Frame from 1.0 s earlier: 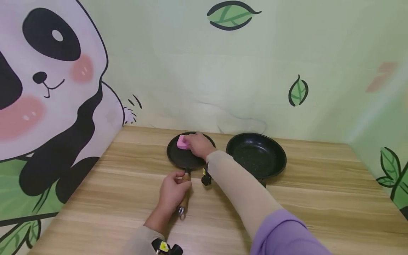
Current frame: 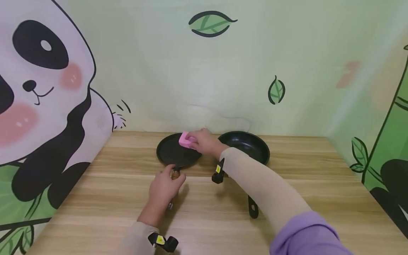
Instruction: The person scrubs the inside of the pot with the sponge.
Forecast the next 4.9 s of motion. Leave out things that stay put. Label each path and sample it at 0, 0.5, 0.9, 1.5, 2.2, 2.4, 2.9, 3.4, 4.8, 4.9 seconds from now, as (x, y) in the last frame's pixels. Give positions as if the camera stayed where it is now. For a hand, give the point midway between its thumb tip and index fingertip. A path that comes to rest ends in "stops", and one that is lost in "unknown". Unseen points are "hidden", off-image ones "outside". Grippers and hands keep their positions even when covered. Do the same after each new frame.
pink sponge: (187, 140) (213, 131) (228, 128) (235, 137) (227, 146) (227, 152) (238, 162) (222, 153) (235, 162) (232, 161)
deep black frying pan with black handle: (244, 151) (244, 151) (244, 151) (244, 151) (241, 151) (241, 151) (237, 151) (235, 151) stops
left hand: (179, 167) (179, 165) (201, 160) (238, 171) (249, 180) (249, 180) (246, 179) (246, 180) (236, 178) (236, 178)
right hand: (186, 141) (210, 133) (225, 129) (230, 132) (221, 141) (220, 147) (228, 157) (216, 148) (227, 157) (224, 157)

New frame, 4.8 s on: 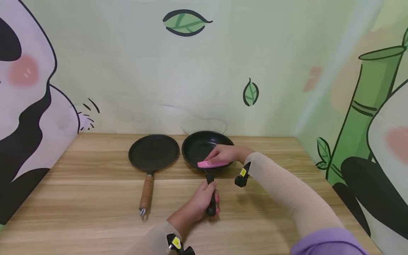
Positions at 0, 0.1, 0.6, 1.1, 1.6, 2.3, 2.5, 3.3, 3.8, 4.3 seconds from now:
pink sponge: (212, 164) (208, 163) (195, 152) (213, 163) (195, 153) (226, 161) (228, 156) (211, 138) (199, 139) (208, 137)
right hand: (204, 159) (200, 159) (190, 148) (205, 159) (190, 150) (221, 160) (223, 155) (210, 138) (199, 140) (207, 139)

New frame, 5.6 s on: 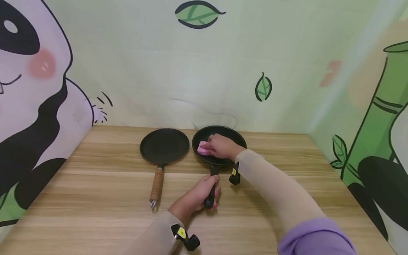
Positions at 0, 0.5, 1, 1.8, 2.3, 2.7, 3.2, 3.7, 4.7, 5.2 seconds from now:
pink sponge: (204, 148) (213, 140) (214, 149) (212, 142) (208, 153) (206, 144) (213, 156) (220, 146) (215, 155) (223, 148)
right hand: (202, 149) (210, 141) (211, 149) (209, 143) (206, 153) (205, 145) (211, 156) (218, 146) (214, 156) (222, 149)

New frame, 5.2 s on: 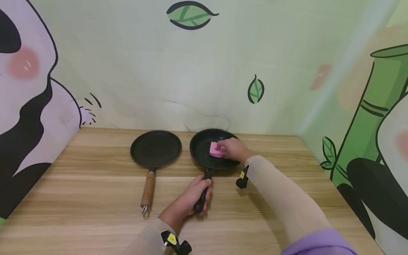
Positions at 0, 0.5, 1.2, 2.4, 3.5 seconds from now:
pink sponge: (216, 149) (207, 156) (207, 159) (208, 143) (242, 130)
right hand: (215, 151) (206, 157) (206, 160) (208, 144) (231, 127)

